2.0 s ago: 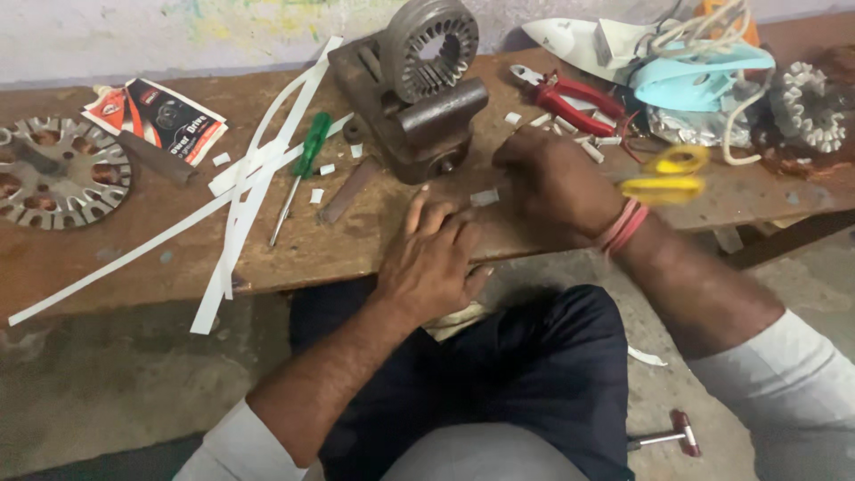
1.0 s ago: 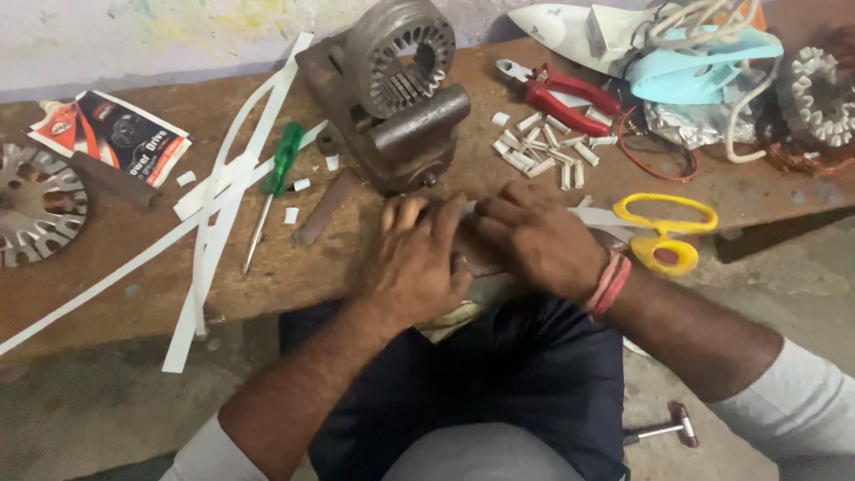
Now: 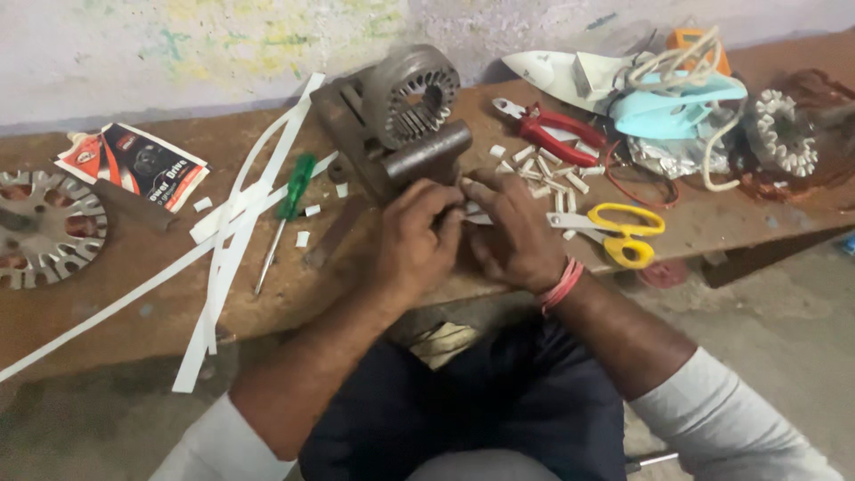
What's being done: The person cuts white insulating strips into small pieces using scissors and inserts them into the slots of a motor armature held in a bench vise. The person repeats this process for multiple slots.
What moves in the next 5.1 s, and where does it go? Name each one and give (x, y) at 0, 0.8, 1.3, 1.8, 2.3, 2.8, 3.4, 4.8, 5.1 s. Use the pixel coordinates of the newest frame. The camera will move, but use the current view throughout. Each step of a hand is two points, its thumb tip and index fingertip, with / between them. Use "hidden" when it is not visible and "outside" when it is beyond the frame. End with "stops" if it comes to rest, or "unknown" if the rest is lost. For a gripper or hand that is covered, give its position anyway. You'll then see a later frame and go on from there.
small white insulation piece: (472, 210) (488, 154) (457, 106) (454, 102) (452, 96) (454, 95) (452, 104) hidden hidden
left hand: (457, 213)/(457, 197) (354, 23)/outside (438, 95)/(450, 77) (434, 73)/(451, 75) (432, 67)/(451, 71) (440, 82)/(448, 75) (435, 65)/(452, 69) (421, 74)/(437, 75) (415, 63)/(435, 76)
right hand: (472, 227)/(474, 182) (491, 166)/(502, 148) (457, 117)/(467, 98) (455, 114)/(463, 98) (455, 110)/(452, 98) (451, 111)/(452, 96) (444, 115)/(466, 78) (465, 96)/(471, 109) (462, 101)/(464, 108)

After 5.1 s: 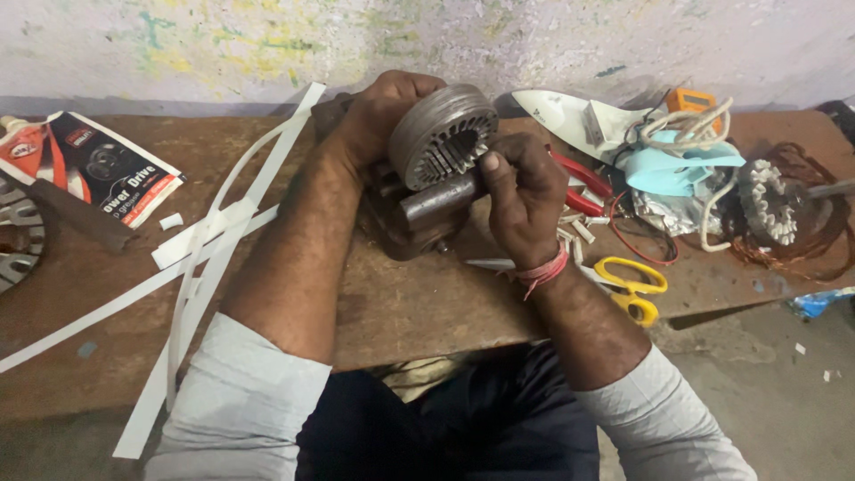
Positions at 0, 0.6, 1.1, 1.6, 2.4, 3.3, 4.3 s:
left hand: (443, 102)/(460, 117) (441, 105)/(454, 116) (449, 115)/(466, 116) (444, 105)/(450, 116) (448, 113)/(460, 116) (415, 77)/(443, 70) (444, 99)/(458, 73)
right hand: (491, 153)/(491, 159) (490, 151)/(493, 165) (488, 151)/(500, 175) (485, 166)/(500, 154) (479, 148)/(488, 155) (514, 153)/(503, 158) (497, 161)/(489, 174)

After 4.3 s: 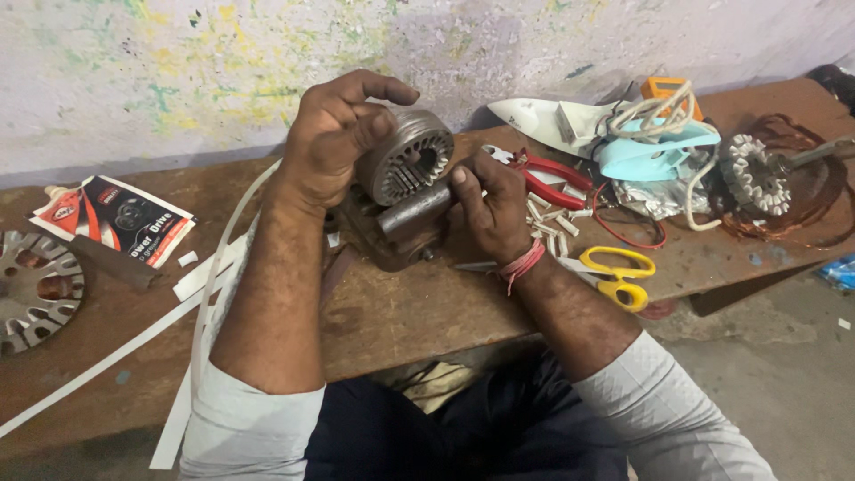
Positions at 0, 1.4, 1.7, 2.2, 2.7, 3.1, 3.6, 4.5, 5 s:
yellow-handled scissors: (574, 266) (574, 266) (574, 266) (574, 266) (563, 266) (553, 266) (575, 230) (481, 244) (474, 253)
left hand: (385, 123)/(405, 98) (390, 122)/(413, 96) (391, 129)/(414, 96) (384, 119)/(412, 90) (387, 132)/(415, 85) (388, 134)/(414, 87) (388, 136)/(414, 91) (306, 82)/(305, 69) (460, 309)/(452, 271)
right hand: (459, 168)/(456, 181) (457, 168)/(458, 182) (457, 167)/(456, 182) (463, 164)/(463, 178) (551, 278)/(536, 256) (563, 286)/(550, 245) (600, 262)/(594, 252) (485, 255)/(487, 233) (477, 272)/(480, 252)

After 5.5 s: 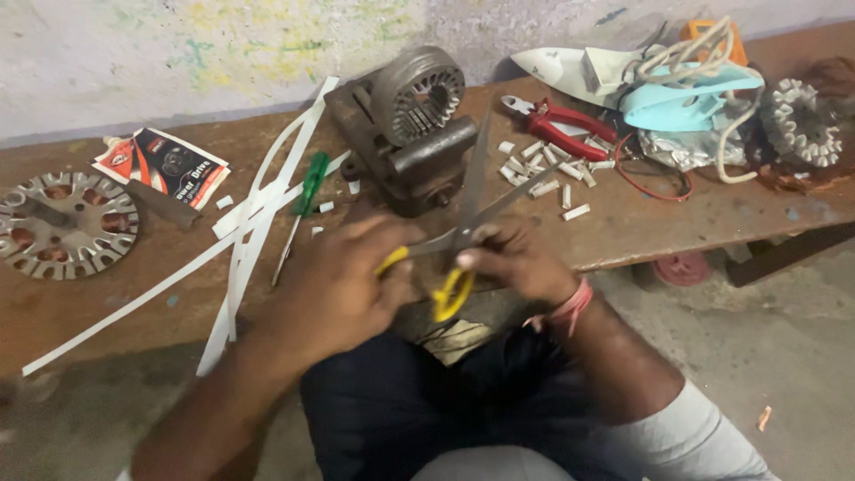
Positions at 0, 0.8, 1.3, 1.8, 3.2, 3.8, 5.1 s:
yellow-handled scissors: (461, 237) (356, 261) (350, 266) (335, 259) (285, 248) (278, 196) (279, 213)
left hand: (403, 272)/(415, 238) (317, 302)/(319, 267) (312, 303)/(317, 269) (298, 284)/(310, 254) (216, 250)/(218, 228) (225, 200)/(211, 189) (404, 135)/(375, 106)
right hand: (461, 260)/(459, 258) (342, 281)/(325, 273) (337, 283)/(322, 283) (348, 281)/(338, 276) (460, 177)/(466, 124) (458, 181)/(466, 129) (457, 186)/(472, 132)

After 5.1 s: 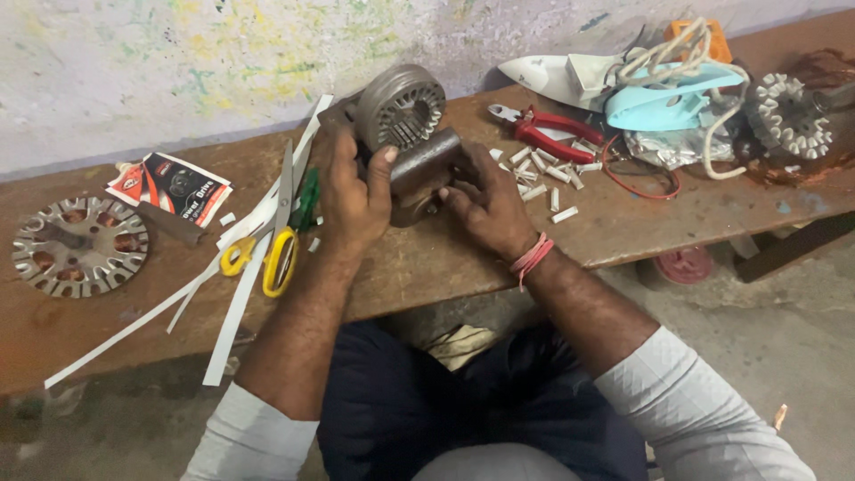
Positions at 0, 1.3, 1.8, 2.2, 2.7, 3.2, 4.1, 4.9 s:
small folded white insulation piece: hidden hidden (473, 224) (464, 230) (462, 232) (465, 239) (467, 262) hidden
left hand: (389, 149)/(362, 122) (354, 179)/(336, 149) (456, 240)/(457, 211) (461, 236)/(454, 218) (463, 241)/(455, 223) (462, 244)/(450, 233) (459, 269)/(456, 241) (448, 250)/(448, 240)
right hand: (447, 195)/(459, 143) (544, 200)/(535, 186) (486, 227)/(480, 224) (471, 243)/(469, 231) (468, 242)/(471, 233) (471, 248)/(473, 238) (481, 271)/(474, 262) (466, 249)/(465, 247)

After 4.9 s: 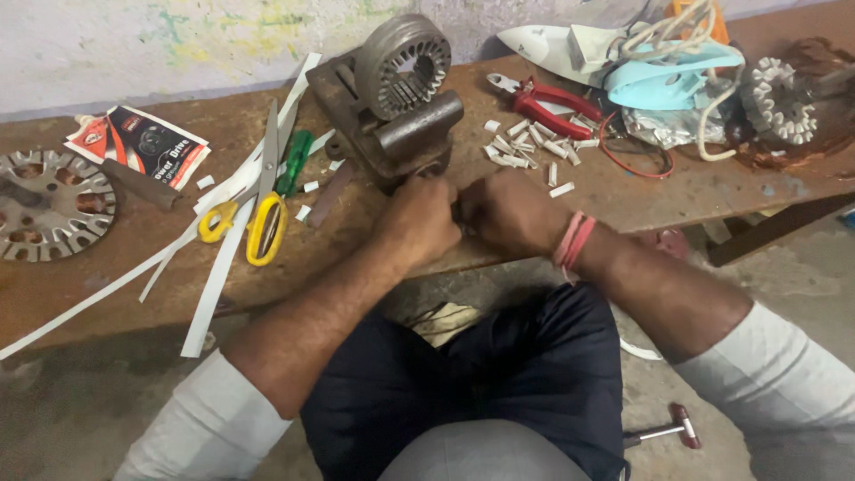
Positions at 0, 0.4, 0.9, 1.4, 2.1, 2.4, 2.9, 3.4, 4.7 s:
yellow-handled scissors: (263, 187) (263, 187) (263, 187) (263, 187) (262, 187) (214, 150) (479, 242) (447, 248) (434, 273)
long curved white insulating strip: (226, 190) (226, 190) (226, 190) (226, 190) (266, 140) (208, 110) (473, 191) (451, 158) (399, 56)
left hand: (447, 224)/(447, 213) (447, 233)/(456, 225) (457, 216)/(453, 208) (421, 217)/(419, 198) (275, 170)/(252, 159) (221, 115)/(196, 98) (485, 249)/(474, 218) (454, 258)/(445, 213) (393, 141)/(388, 123)
right hand: (468, 222)/(466, 220) (479, 246)/(469, 234) (487, 236)/(481, 201) (493, 221)/(489, 193) (489, 222)/(490, 199) (502, 214)/(500, 197) (502, 166)/(492, 133) (511, 115)/(495, 109) (428, 292)/(405, 177)

